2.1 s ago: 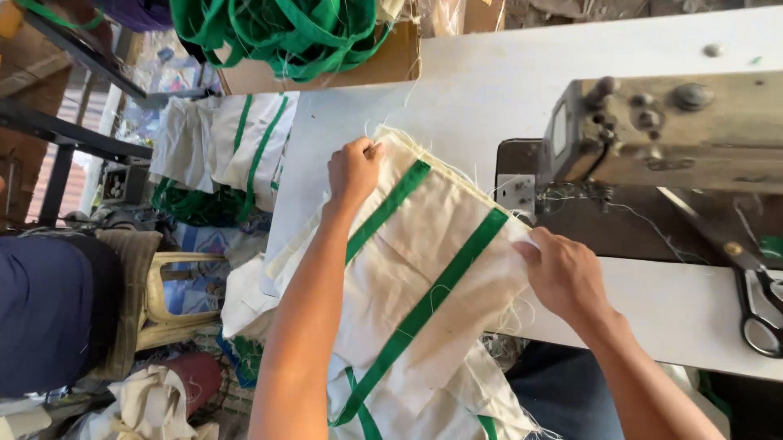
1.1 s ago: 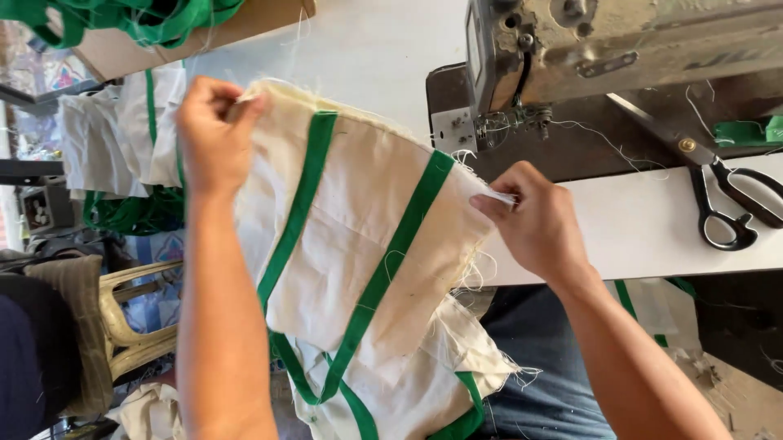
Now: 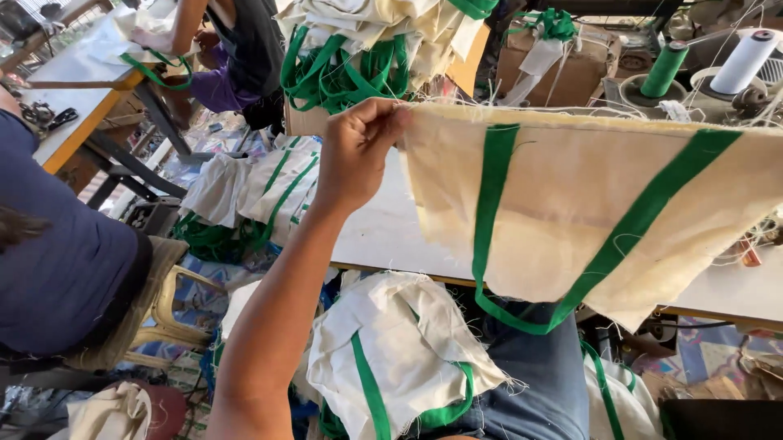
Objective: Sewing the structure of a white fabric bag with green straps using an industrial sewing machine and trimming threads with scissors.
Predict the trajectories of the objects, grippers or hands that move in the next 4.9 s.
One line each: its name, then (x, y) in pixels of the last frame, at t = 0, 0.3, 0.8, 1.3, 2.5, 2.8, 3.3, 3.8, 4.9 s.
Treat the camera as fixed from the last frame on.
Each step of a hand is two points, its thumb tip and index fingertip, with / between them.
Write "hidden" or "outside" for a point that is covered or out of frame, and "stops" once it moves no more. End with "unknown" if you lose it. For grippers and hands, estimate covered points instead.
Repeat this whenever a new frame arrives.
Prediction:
white fabric bag with green straps: (575, 208) (567, 215) (575, 199) (482, 276) (488, 252) (502, 253) (527, 251) (528, 248) (533, 241)
left hand: (407, 115)/(411, 115) (403, 119)/(414, 120) (334, 116)/(328, 134) (414, 203)/(412, 210) (470, 248)/(462, 205) (487, 253)/(476, 210) (518, 254)/(500, 209) (496, 245)/(488, 207) (507, 242)/(498, 200)

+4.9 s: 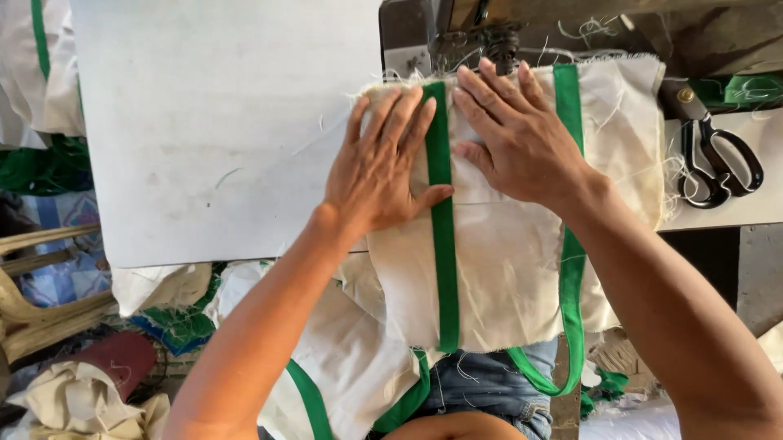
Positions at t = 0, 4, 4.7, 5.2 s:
white fabric bag with green straps: (508, 210) (507, 193) (521, 212) (518, 206)
left hand: (458, 189)/(432, 97) (405, 228)/(363, 167) (421, 326)/(414, 300) (425, 320)/(418, 303)

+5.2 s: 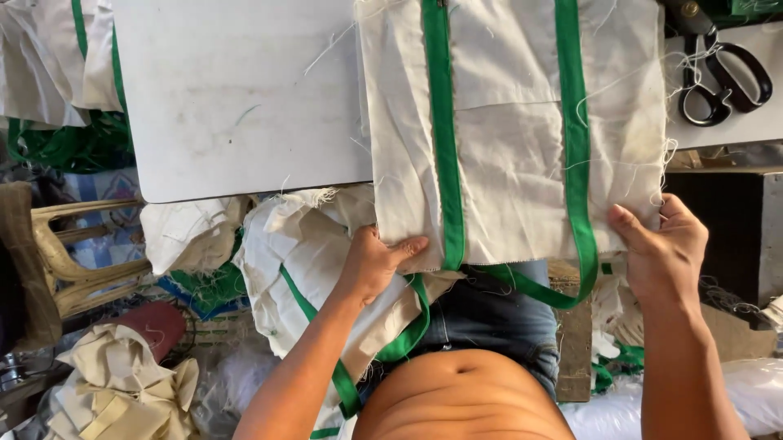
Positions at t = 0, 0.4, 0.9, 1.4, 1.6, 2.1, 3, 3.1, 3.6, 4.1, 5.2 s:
white fabric bag with green straps: (514, 122) (507, 117) (490, 124) (509, 92) (509, 118) (508, 124) (506, 88) (504, 93) (499, 77) (490, 45) (498, 18)
left hand: (428, 242)/(422, 233) (425, 241)/(420, 231) (432, 250)/(429, 245) (404, 172)/(424, 158) (413, 193)/(429, 179) (426, 281)/(441, 267) (361, 278)/(365, 269) (403, 173)/(414, 165) (444, 121)/(444, 68) (442, 87)/(435, 42) (434, 50)/(434, 22)
right hand: (611, 207)/(626, 198) (610, 209)/(635, 203) (496, 237)/(462, 218) (548, 137)/(508, 121) (494, 214)/(461, 192) (461, 124)/(452, 90) (467, 147)/(451, 102) (464, 142)/(452, 101) (465, 143)/(449, 96) (464, 111)/(445, 62) (469, 65)/(450, 23)

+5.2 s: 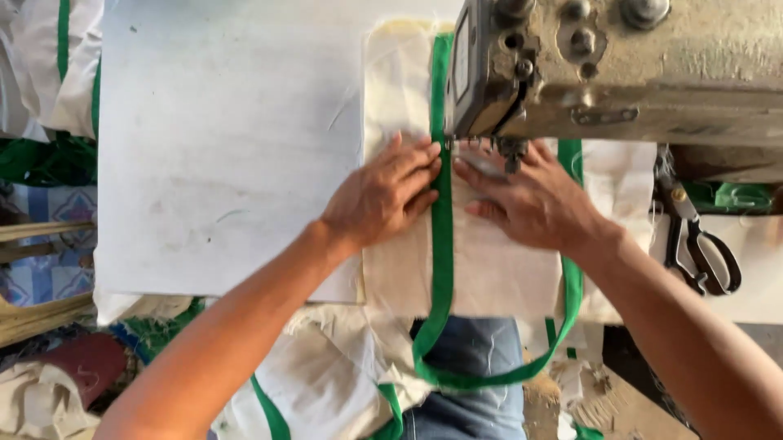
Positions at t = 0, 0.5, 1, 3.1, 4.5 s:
white fabric bag with green straps: (504, 181) (507, 174) (509, 174) (379, 194) (349, 172)
left hand: (437, 187)/(440, 160) (447, 193)/(440, 149) (452, 185)/(445, 143) (372, 259)/(287, 195) (255, 222)/(275, 192)
right hand: (469, 209)/(455, 160) (589, 212)/(611, 170) (721, 226)/(721, 282) unknown

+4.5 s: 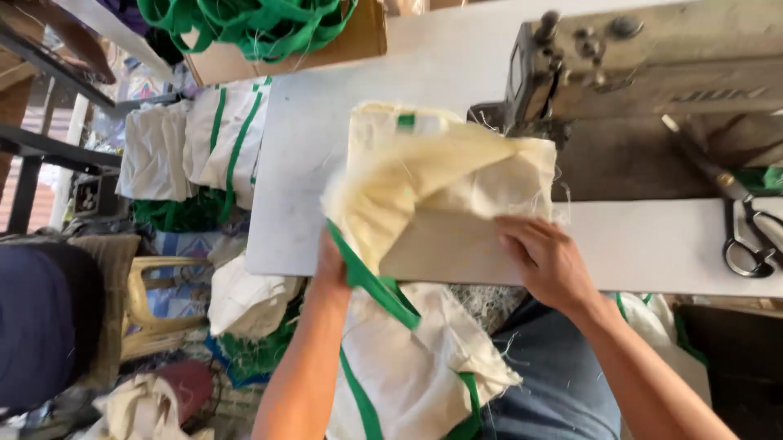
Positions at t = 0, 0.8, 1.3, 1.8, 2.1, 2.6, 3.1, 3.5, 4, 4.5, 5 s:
white fabric bag with green straps: (434, 177) (368, 155) (292, 149) (352, 212) (356, 212) (360, 230) (377, 191) (394, 218) (400, 214) stops
left hand: (367, 212)/(380, 196) (266, 182)/(282, 181) (242, 142)/(237, 141) (375, 227)/(352, 183) (381, 224)/(376, 184) (400, 251)/(405, 203) (457, 191)/(456, 143) (469, 229)/(476, 188) (470, 231)/(480, 192) (481, 195)/(476, 179) (478, 150)/(475, 123)
right hand: (506, 231)/(494, 223) (420, 188)/(425, 164) (508, 222)/(529, 243) (576, 255)/(591, 233) (486, 265)/(490, 234) (498, 235)/(526, 188) (470, 315)/(487, 240) (475, 302)/(489, 260) (502, 277)/(536, 228) (490, 281)/(510, 243) (493, 277)/(496, 230)

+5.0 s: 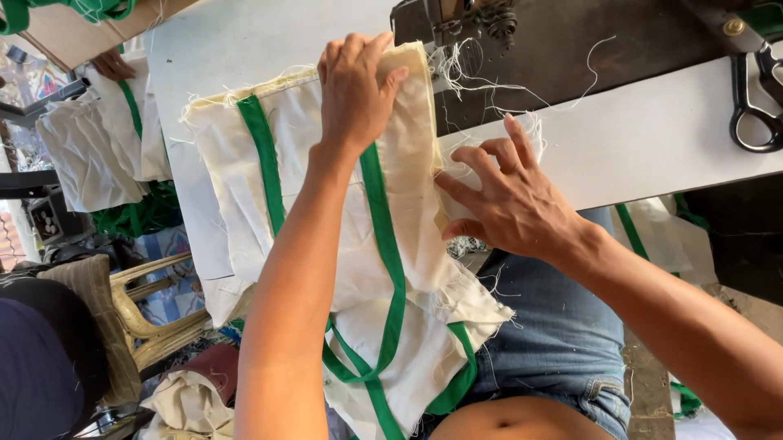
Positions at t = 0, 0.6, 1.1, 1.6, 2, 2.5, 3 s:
white fabric bag with green straps: (324, 183) (332, 181) (326, 178) (324, 176) (328, 168) (337, 136) (348, 111)
left hand: (404, 71)/(390, 36) (404, 53)/(390, 54) (406, 43)/(398, 55) (428, 174)/(427, 131) (434, 160)/(430, 107) (442, 109)/(436, 59) (448, 77)/(443, 48)
right hand: (444, 237)/(440, 177) (446, 249)/(446, 187) (447, 249)/(445, 188) (462, 235)/(452, 182) (439, 81)/(465, 50) (522, 45)/(548, 50) (486, 97)/(473, 94)

